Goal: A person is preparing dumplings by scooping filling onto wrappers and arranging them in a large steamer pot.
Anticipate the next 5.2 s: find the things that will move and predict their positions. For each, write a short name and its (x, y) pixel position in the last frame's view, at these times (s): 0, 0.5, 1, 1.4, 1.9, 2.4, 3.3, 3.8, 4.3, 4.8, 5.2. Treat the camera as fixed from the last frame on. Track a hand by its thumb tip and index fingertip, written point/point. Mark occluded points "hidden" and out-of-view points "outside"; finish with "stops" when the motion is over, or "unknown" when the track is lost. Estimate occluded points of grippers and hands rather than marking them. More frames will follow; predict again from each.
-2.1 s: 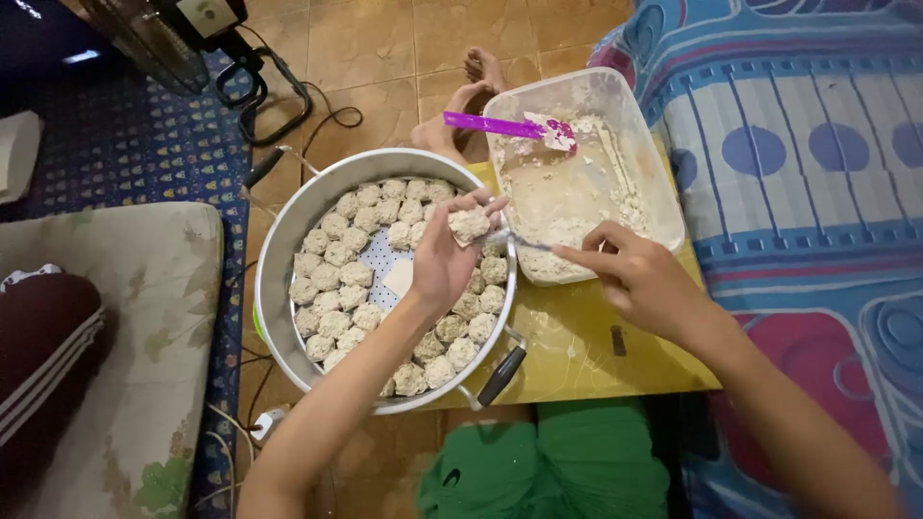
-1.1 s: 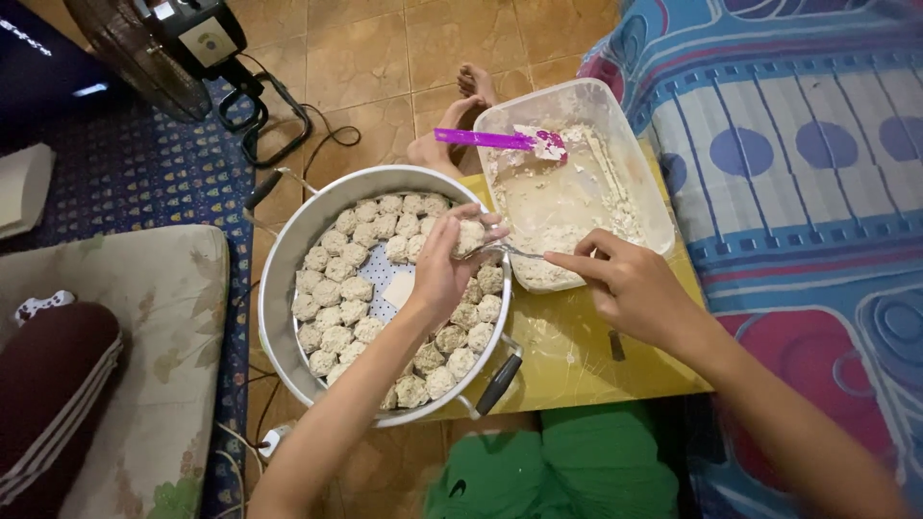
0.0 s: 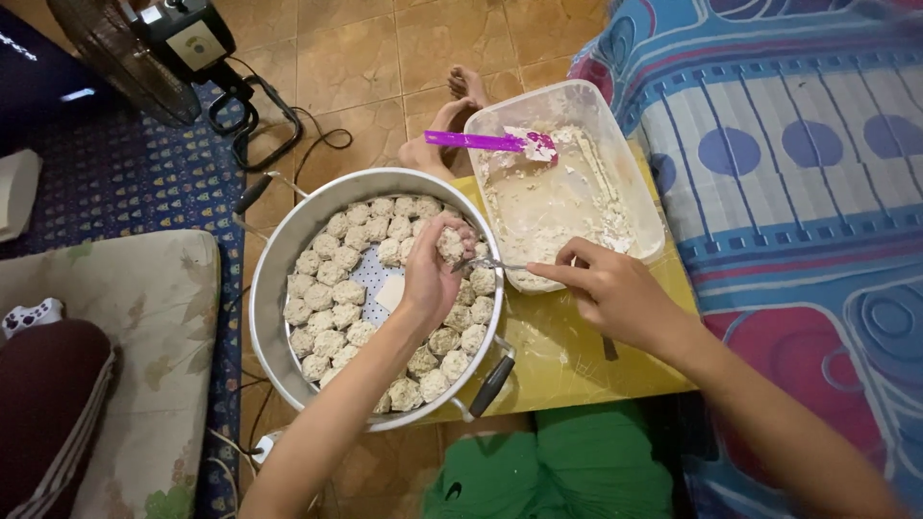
metal fork: (513, 267) (519, 253) (512, 266) (512, 269) (513, 266) (508, 265) (505, 267) (508, 256) (518, 250) stops
round filled dumpling: (451, 244) (457, 236) (451, 244) (450, 247) (451, 239) (443, 239) (444, 244) (368, 228) (358, 276) stops
left hand: (438, 219)/(456, 221) (430, 213)/(458, 216) (432, 215)/(456, 217) (433, 217)/(449, 230) (418, 217)/(454, 209) (421, 216)/(445, 220) (424, 219)/(450, 223) (370, 202)/(361, 191) (372, 279)/(357, 263) (359, 267)/(346, 251) (367, 287)/(347, 267)
right hand: (573, 281)/(532, 271) (581, 273)/(536, 258) (570, 283)/(528, 272) (573, 287)/(530, 277) (571, 282)/(529, 271) (568, 284)/(524, 270) (561, 282)/(516, 267) (567, 276)/(525, 259) (563, 269)/(529, 253) stops

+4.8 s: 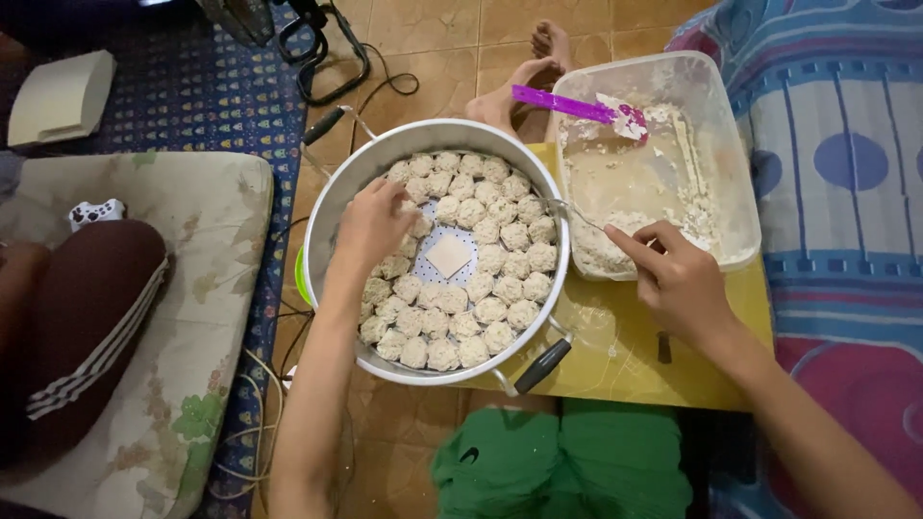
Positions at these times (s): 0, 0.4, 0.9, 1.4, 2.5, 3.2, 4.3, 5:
round filled dumpling: (417, 223) (418, 222) (421, 217) (426, 214) hidden hidden (402, 207) (402, 207)
left hand: (416, 217)/(405, 199) (420, 239)/(403, 216) (422, 219)/(421, 206) (413, 223)/(435, 199) (421, 218)/(412, 209) (426, 220)/(420, 209) (435, 274)/(440, 247) (414, 246)/(411, 237)

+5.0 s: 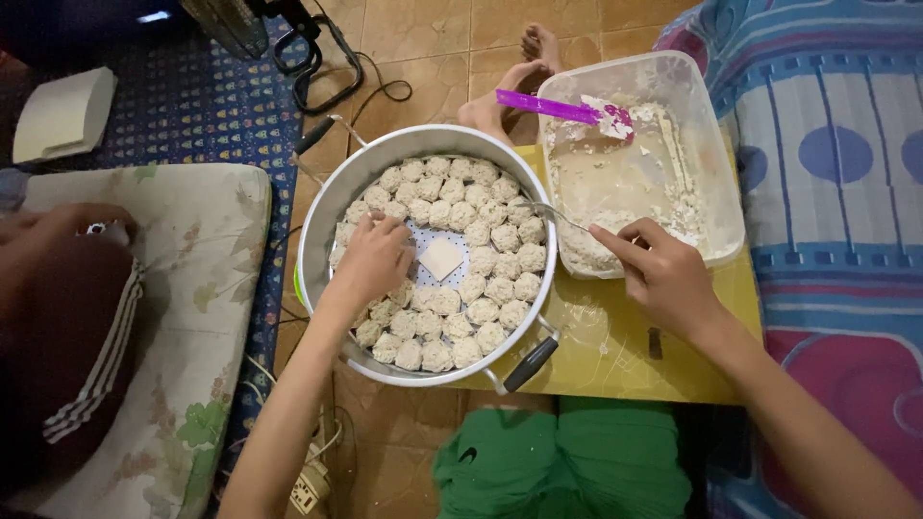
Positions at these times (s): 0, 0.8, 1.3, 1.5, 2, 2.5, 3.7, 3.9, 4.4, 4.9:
metal fork: (577, 223) (579, 223) (594, 213) (594, 213) (595, 212) (595, 213) (643, 196) (671, 211) stops
square dumpling wrapper: (440, 258) (440, 258) (447, 254) (447, 255) (448, 253) (445, 255) (455, 178) (467, 186) (501, 206) (507, 213)
left hand: (409, 250)/(405, 241) (438, 258)/(426, 246) (443, 269)/(441, 240) (442, 267)/(439, 247) (448, 275)/(438, 250) (448, 274)/(440, 248) (454, 164)/(471, 135) (467, 171)/(484, 142) (507, 191)/(520, 167) (513, 198)/(527, 174)
right hand: (624, 251)/(591, 230) (625, 247)/(591, 228) (631, 236)/(606, 215) (632, 237)/(610, 217) (633, 236)/(610, 215) (633, 237)/(610, 216) (675, 203)/(666, 189) (715, 197)/(709, 202) (703, 213)/(698, 214) (694, 205)/(694, 207)

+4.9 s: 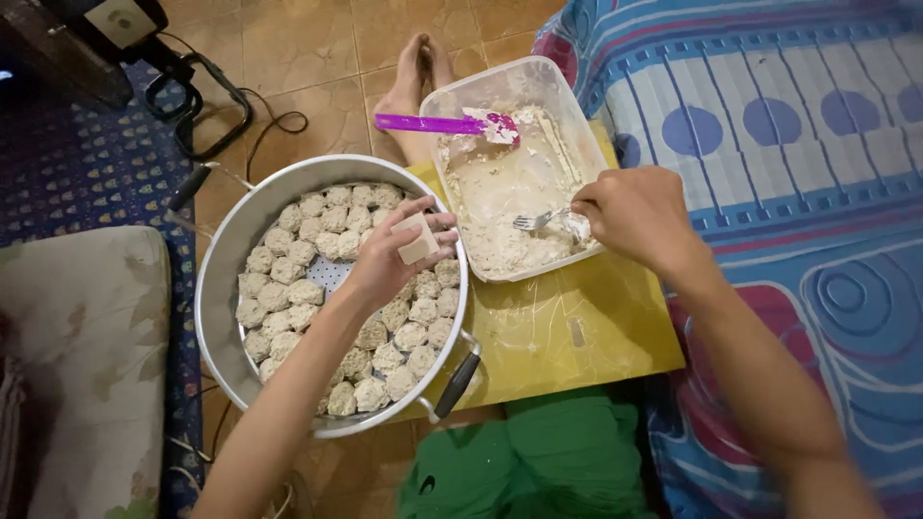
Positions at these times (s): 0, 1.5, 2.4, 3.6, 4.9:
metal fork: (562, 212) (530, 189) (484, 223) (593, 220) (518, 210)
square dumpling wrapper: (415, 239) (415, 237) (398, 228) (413, 243) (415, 242)
left hand: (418, 224)/(429, 198) (382, 201)/(425, 193) (397, 222)/(392, 176) (411, 234)/(413, 189) (388, 209)/(415, 189)
right hand: (582, 205)/(584, 206) (564, 197)/(543, 182) (540, 232)/(501, 225) (620, 202)/(621, 212) (566, 216)/(538, 206)

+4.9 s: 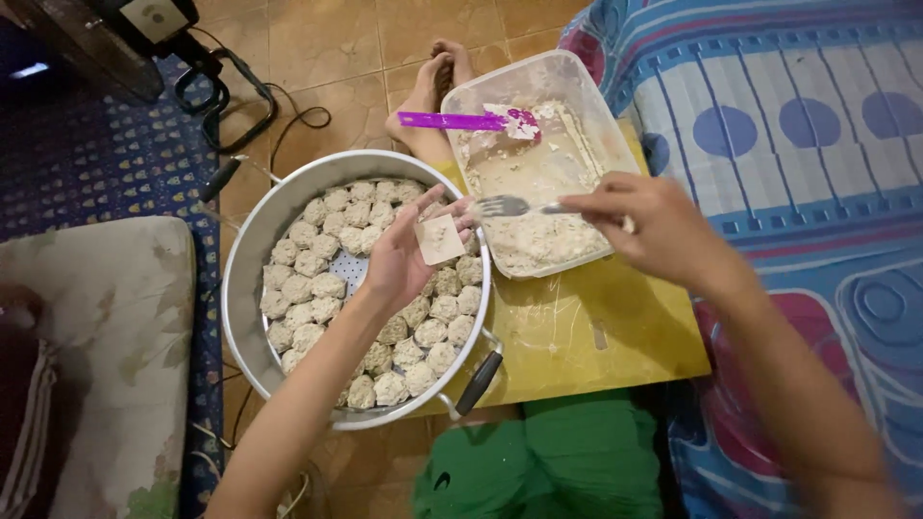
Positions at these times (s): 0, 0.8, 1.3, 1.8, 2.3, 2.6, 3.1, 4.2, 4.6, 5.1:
metal fork: (545, 209) (502, 235) (503, 230) (506, 233) (616, 220) (605, 219) (601, 212) (598, 208) (583, 193) (490, 239)
left hand: (413, 204)/(440, 184) (434, 230)/(428, 179) (431, 229)/(428, 174) (433, 227)/(428, 174) (435, 234)/(422, 178) (436, 234)/(424, 184) (440, 235)/(429, 185) (432, 221)/(434, 184) (421, 213)/(434, 182) (417, 211)/(434, 181)
right hand: (593, 217)/(566, 205) (554, 247)/(521, 245) (561, 245)/(518, 237) (563, 244)/(518, 238) (648, 218)/(641, 210) (629, 211)/(628, 212) (621, 210)/(617, 205) (622, 209)/(617, 201) (619, 195)/(608, 187) (549, 247)/(506, 242)

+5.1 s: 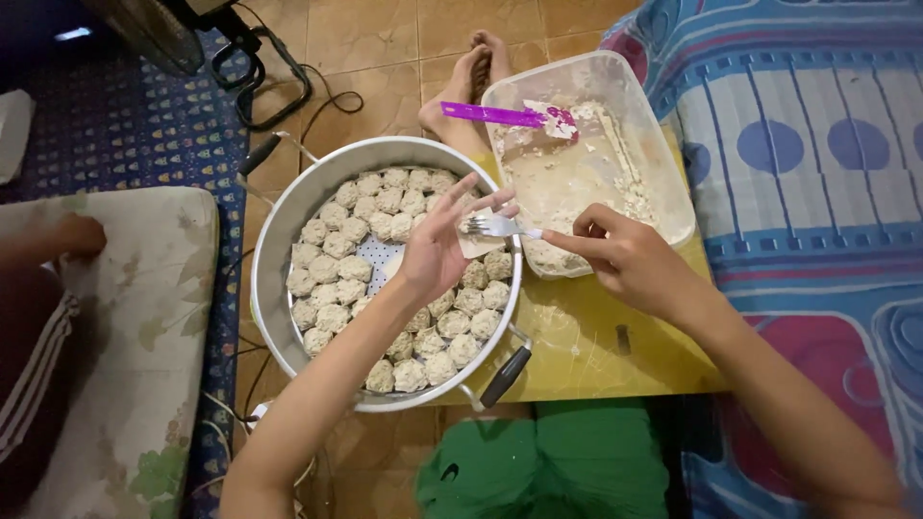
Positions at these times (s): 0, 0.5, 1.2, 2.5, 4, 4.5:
metal fork: (528, 232) (540, 229) (546, 213) (674, 225) (654, 226) (657, 220)
left hand: (457, 200)/(474, 171) (472, 221)/(465, 168) (469, 224)/(460, 166) (481, 219)/(487, 194) stops
right hand: (588, 246)/(545, 237) (601, 242)/(561, 236) (605, 232)/(566, 220) (708, 215)/(711, 236) (683, 220)/(679, 224) (680, 216)/(677, 209)

